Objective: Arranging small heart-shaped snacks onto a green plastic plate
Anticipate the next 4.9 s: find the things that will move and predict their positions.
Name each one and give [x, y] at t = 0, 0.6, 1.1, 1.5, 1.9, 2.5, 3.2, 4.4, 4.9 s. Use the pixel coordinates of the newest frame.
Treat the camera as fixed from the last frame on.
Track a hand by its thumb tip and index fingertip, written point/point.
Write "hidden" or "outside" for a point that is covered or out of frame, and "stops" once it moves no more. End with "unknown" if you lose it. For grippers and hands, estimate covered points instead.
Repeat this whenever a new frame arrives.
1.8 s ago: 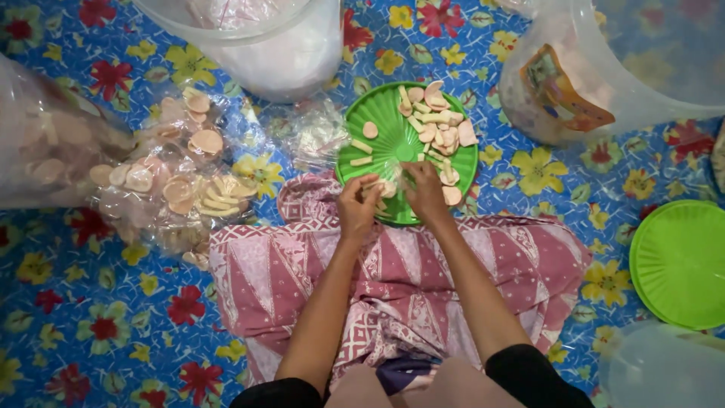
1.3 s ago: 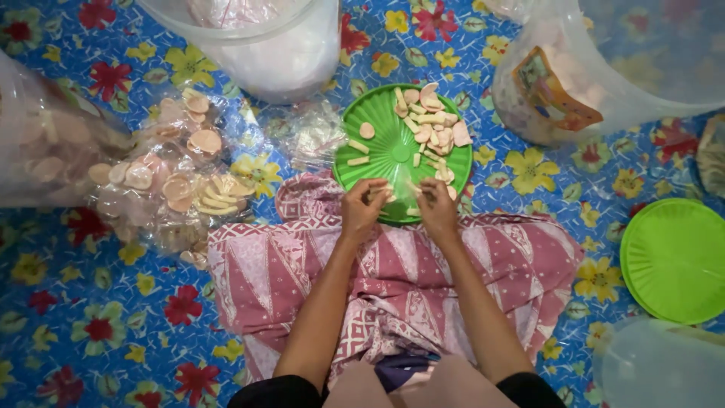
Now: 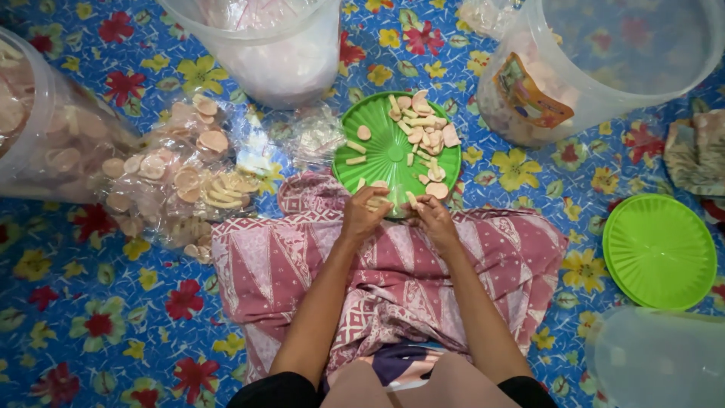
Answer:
right hand: [417, 206]/[414, 198] [412, 202]/[408, 194] [410, 199]/[401, 194] [411, 198]/[416, 181] [403, 208]/[409, 190] [409, 211]/[403, 199] [409, 211]/[404, 201] [409, 199]/[406, 190] [404, 209]/[407, 200]

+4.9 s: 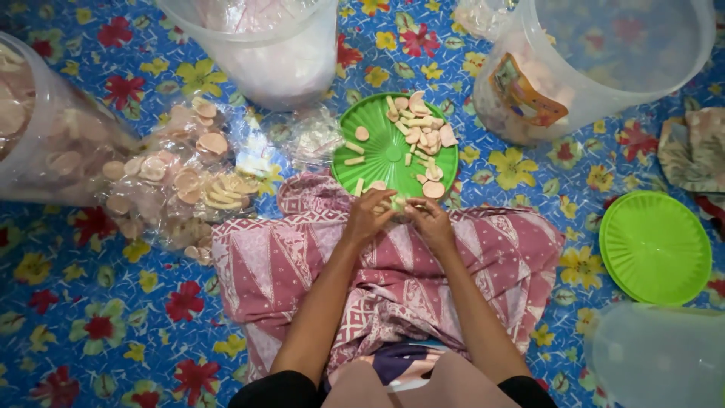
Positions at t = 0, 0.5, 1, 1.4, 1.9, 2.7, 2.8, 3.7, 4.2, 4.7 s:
small clear bag of stick snacks: [395, 205] [398, 204] [397, 204] [398, 205] [393, 199] [394, 205] [395, 206] [396, 206] [398, 208] [360, 184]
left hand: [397, 215]/[398, 193] [396, 212]/[395, 185] [395, 202]/[394, 182] [395, 207]/[399, 186] [398, 199]/[388, 173] [394, 203]/[393, 197] [397, 204]/[395, 199] [399, 205]/[395, 190] [396, 205]/[395, 204] [354, 167]/[353, 168]
right hand: [403, 211]/[407, 202] [417, 203]/[420, 198] [410, 205]/[421, 194] [412, 197]/[423, 184] [405, 202]/[420, 183] [409, 209]/[413, 197] [411, 207]/[417, 195] [406, 204]/[408, 201] [405, 203]/[409, 205] [419, 193]/[417, 189]

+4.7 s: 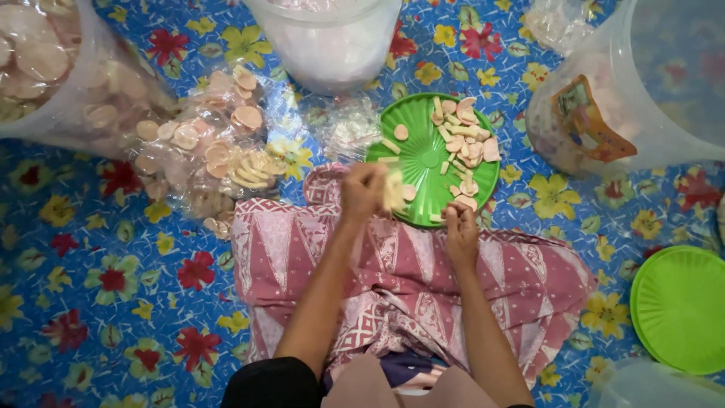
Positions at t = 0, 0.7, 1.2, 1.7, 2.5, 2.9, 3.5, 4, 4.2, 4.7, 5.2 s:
small clear bag of stick snacks: [392, 189] [257, 169] stops
small clear bag for round pink snacks: hidden hidden hidden [355, 122] [409, 201] [418, 231] [428, 223] [437, 221] [430, 211] [432, 218] [432, 208]
left hand: [390, 172]/[389, 173] [303, 148]/[298, 138] [353, 151]/[353, 145] [366, 136]/[363, 136] [406, 200]/[403, 193] [425, 232]/[419, 223] [426, 217]/[428, 210] [438, 220]/[439, 213] [422, 200]/[424, 194] [438, 215]/[431, 208] [426, 216]/[420, 215]
right hand: [451, 209]/[449, 204] [437, 218]/[437, 213] [434, 220]/[434, 215] [434, 217]/[433, 212] [446, 214]/[445, 207] [425, 226]/[426, 221] [439, 219]/[441, 216] [444, 212]/[444, 209] [443, 212]/[442, 210] [433, 218]/[433, 215] [441, 220]/[446, 218]

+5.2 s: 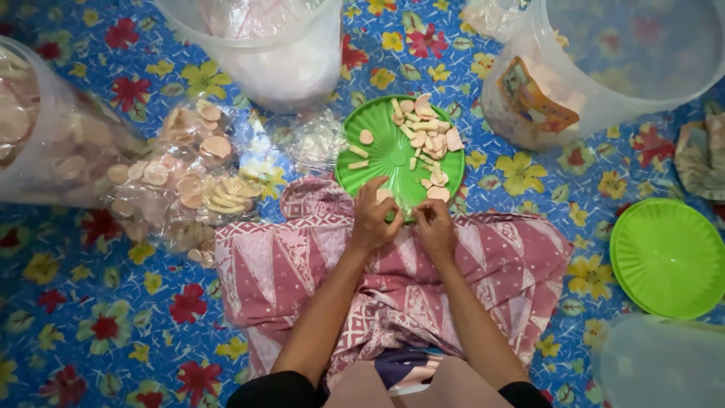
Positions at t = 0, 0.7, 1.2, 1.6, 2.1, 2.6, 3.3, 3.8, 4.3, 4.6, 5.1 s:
small clear bag for round pink snacks: [403, 201] [400, 208] [389, 202] [355, 178] [386, 194] [397, 211] [399, 215] [396, 211] [388, 198] [387, 194] [383, 193]
round pink cracker: [384, 196] hidden hidden [383, 196] [404, 199] [401, 210] hidden hidden hidden hidden hidden
handful of pink and yellow snacks: hidden hidden hidden hidden hidden hidden hidden [435, 144] [435, 144] [428, 143] [430, 161]
left hand: [399, 209]/[393, 210] [398, 215]/[394, 196] [385, 202]/[380, 192] [356, 176]/[351, 171] [383, 192]/[379, 185] [392, 209]/[392, 203] [398, 222]/[398, 210] [398, 215]/[399, 201] [394, 201]/[394, 189] [394, 198]/[394, 186] [389, 194]/[388, 182]
right hand: [415, 211]/[418, 208] [408, 215]/[409, 206] [404, 211]/[401, 201] [388, 201]/[384, 189] [402, 205]/[412, 187] [406, 212]/[406, 198] [404, 217]/[412, 204] [404, 223]/[407, 200] [451, 159]/[451, 151] [422, 136]/[417, 131] [410, 180]/[410, 174]

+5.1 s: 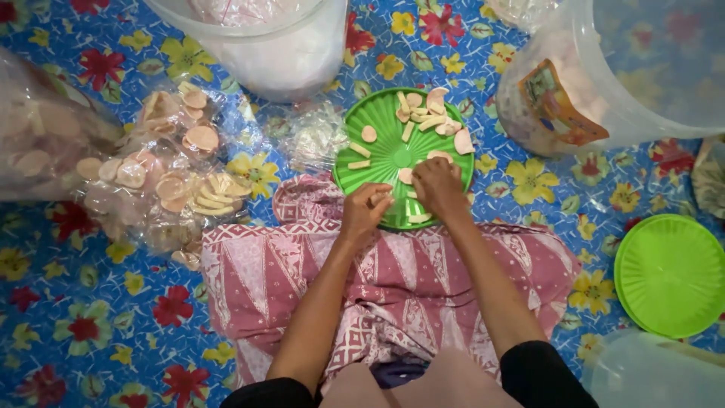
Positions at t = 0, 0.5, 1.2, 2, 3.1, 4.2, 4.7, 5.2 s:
small clear bag for round pink snacks: [385, 199] [380, 199] [386, 206] [401, 211] [399, 208] [349, 171] [378, 182] [395, 209]
small round pink cracker: [369, 134] [369, 134] [369, 134] [369, 134] [369, 134] [368, 133] [407, 186] [417, 210]
round pink cracker: [406, 176] [403, 184] [408, 206] [409, 212] hidden hidden hidden hidden
left hand: [392, 201]/[392, 188] [389, 203]/[384, 186] [389, 214]/[389, 194] [397, 221]/[403, 204] [407, 212]/[408, 195] [359, 175]/[347, 157] [386, 186]/[379, 165] [399, 214]/[402, 197]
right hand: [414, 182]/[414, 175] [405, 203]/[408, 193] [404, 206]/[409, 197] [412, 207]/[413, 198] [414, 206]/[419, 205] [371, 147]/[364, 134] [406, 185]/[408, 178] [418, 208]/[423, 202]

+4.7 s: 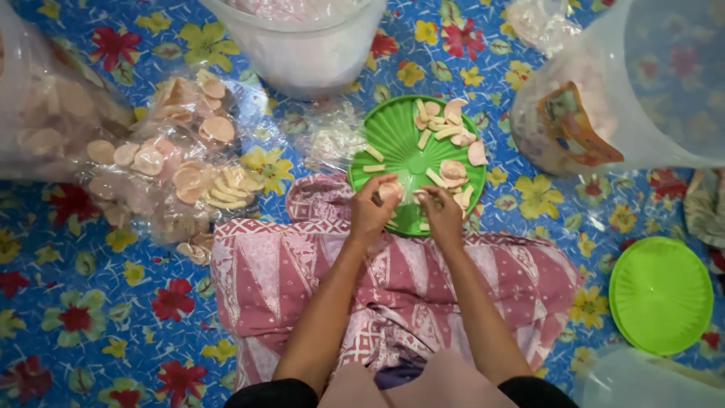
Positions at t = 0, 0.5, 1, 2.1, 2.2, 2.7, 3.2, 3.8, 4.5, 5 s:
small clear bag for round pink snacks: [393, 192] [404, 216] [408, 222] [409, 219] [411, 218] [412, 226] [412, 232] [414, 230] [229, 134] [230, 131]
small round pink cracker: [419, 197] [428, 222] hidden hidden hidden hidden hidden hidden hidden hidden
left hand: [401, 196]/[395, 174] [412, 225]/[417, 208] [414, 236]/[418, 217] [424, 237]/[423, 206] [426, 228]/[422, 204] [414, 222]/[415, 214] [414, 233]/[413, 221] [408, 227]/[405, 226] [237, 158]/[212, 133] [338, 152]/[335, 142]
right hand: [418, 195]/[420, 189] [429, 219]/[433, 213] [423, 225]/[431, 219] [419, 220]/[427, 208] [422, 219]/[432, 207] [423, 231]/[431, 220] [421, 232]/[421, 232] [422, 230]/[430, 234] [439, 219]/[436, 215] [433, 218]/[433, 215]

